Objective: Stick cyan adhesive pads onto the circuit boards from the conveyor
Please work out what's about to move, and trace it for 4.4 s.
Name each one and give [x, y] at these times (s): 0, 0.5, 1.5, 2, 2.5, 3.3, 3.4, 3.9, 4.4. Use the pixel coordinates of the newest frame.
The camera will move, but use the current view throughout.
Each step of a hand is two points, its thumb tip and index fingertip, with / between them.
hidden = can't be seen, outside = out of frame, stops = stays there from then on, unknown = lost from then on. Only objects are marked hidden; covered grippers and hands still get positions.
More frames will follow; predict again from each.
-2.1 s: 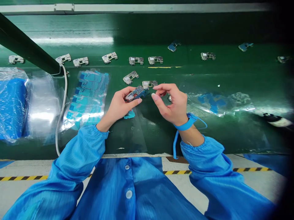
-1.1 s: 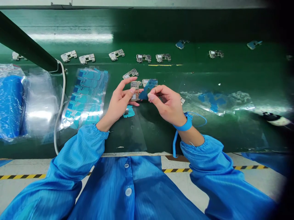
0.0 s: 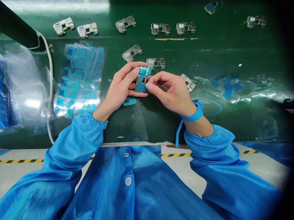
left hand: [144, 66]/[148, 67] [143, 67]/[148, 68] [143, 68]/[148, 68] [144, 70]/[148, 68] [145, 71]/[148, 68] [140, 65]/[149, 68] [140, 66]/[149, 68] [147, 73]/[150, 63] [150, 80]/[150, 63]

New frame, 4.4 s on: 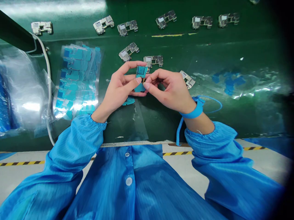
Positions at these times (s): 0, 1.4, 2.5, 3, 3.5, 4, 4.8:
metal-shielded circuit board: [141, 79] [140, 69] [135, 75] outside stops
metal-shielded circuit board: [128, 28] [128, 28] [128, 28] [155, 17] [148, 23] [132, 35] [120, 41]
cyan adhesive pad: [141, 79] [140, 69] [135, 75] outside stops
left hand: [147, 78]/[146, 61] [145, 77]/[138, 52] [143, 70]/[139, 61] [135, 69]/[132, 56] [143, 71]/[140, 68] [128, 60]/[117, 24] [109, 49]/[112, 47]
right hand: [139, 88]/[147, 88] [148, 78]/[149, 79] [140, 78]/[143, 84] [148, 34]/[149, 20] outside/[164, 7] [124, 59]/[134, 62] [141, 104]/[141, 93]

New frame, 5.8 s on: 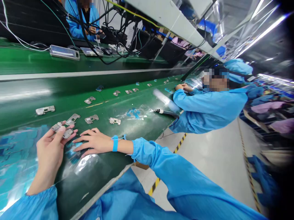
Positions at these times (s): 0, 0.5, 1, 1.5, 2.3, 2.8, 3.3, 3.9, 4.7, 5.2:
metal-shielded circuit board: [62, 130] [67, 134] [67, 132] [65, 131] [65, 132] [72, 133] [70, 136] stops
cyan adhesive pad: [73, 147] [73, 147] [77, 139] [81, 130] [82, 125] [80, 129] [77, 133] stops
left hand: [71, 125]/[66, 125] [72, 125]/[73, 126] [73, 125]/[74, 125] [82, 130]/[74, 124] [71, 126]/[74, 124] [75, 128]/[75, 120] [70, 127]/[78, 123] stops
right hand: [80, 157]/[74, 151] [84, 154]/[78, 146] [79, 149]/[75, 151] [79, 135]/[85, 131] [83, 127]/[90, 127] [81, 131]/[89, 130] [79, 135]/[87, 134] stops

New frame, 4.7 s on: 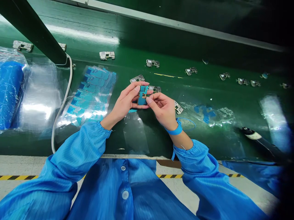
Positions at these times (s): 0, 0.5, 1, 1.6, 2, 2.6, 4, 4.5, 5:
metal-shielded circuit board: [143, 95] [143, 96] [142, 96] [143, 96] [143, 96] [143, 96] [175, 93] [175, 92] [168, 96]
cyan adhesive pad: [143, 95] [143, 96] [143, 96] [143, 96] [143, 96] [143, 96] [175, 93] [175, 92] [168, 96]
left hand: [142, 85]/[148, 86] [142, 85]/[148, 85] [143, 85]/[148, 85] [143, 85]/[148, 85] [143, 98]/[148, 85] [142, 102]/[148, 85] [149, 100]/[149, 80] [150, 98]/[148, 78] [150, 93]/[144, 86]
right hand: [146, 100]/[147, 102] [146, 99]/[148, 102] [146, 99]/[148, 102] [146, 99]/[148, 102] [146, 99]/[148, 102] [146, 99]/[148, 102] [159, 93]/[151, 99] [150, 98]/[150, 102] [146, 101]/[148, 106]

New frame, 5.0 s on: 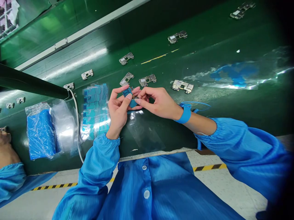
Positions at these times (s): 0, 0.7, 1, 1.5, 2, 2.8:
metal-shielded circuit board: [130, 98] [130, 99] [129, 84] hidden hidden [144, 38]
metal-shielded circuit board: [126, 58] [126, 58] [126, 58] [134, 57] [113, 78] [110, 96]
cyan adhesive pad: [130, 98] [130, 99] [129, 84] hidden hidden [144, 38]
left hand: [132, 93]/[128, 88] [134, 94]/[130, 89] [128, 90]/[123, 82] [122, 92]/[124, 88] [126, 89]/[115, 74] [115, 89]/[120, 89]
right hand: [134, 101]/[140, 103] [133, 104]/[141, 106] [135, 85]/[143, 88] [130, 65]/[134, 58] [120, 76]/[125, 74] [132, 110]/[127, 104]

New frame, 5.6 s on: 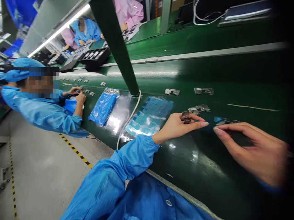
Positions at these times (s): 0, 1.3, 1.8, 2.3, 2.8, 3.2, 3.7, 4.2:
metal-shielded circuit board: [186, 117] [193, 120] [200, 125] [205, 128] stops
cyan adhesive pad: [221, 121] [220, 124] [217, 127] [208, 128] stops
left hand: [216, 127]/[203, 125] [195, 114]/[201, 111] [207, 118]/[207, 116] [206, 116]/[214, 120] [207, 117]/[213, 119] [207, 117]/[216, 122] stops
right hand: [214, 130]/[216, 130] [218, 128]/[219, 132] [214, 131]/[215, 134] [206, 134]/[211, 137] [204, 134]/[210, 137] stops

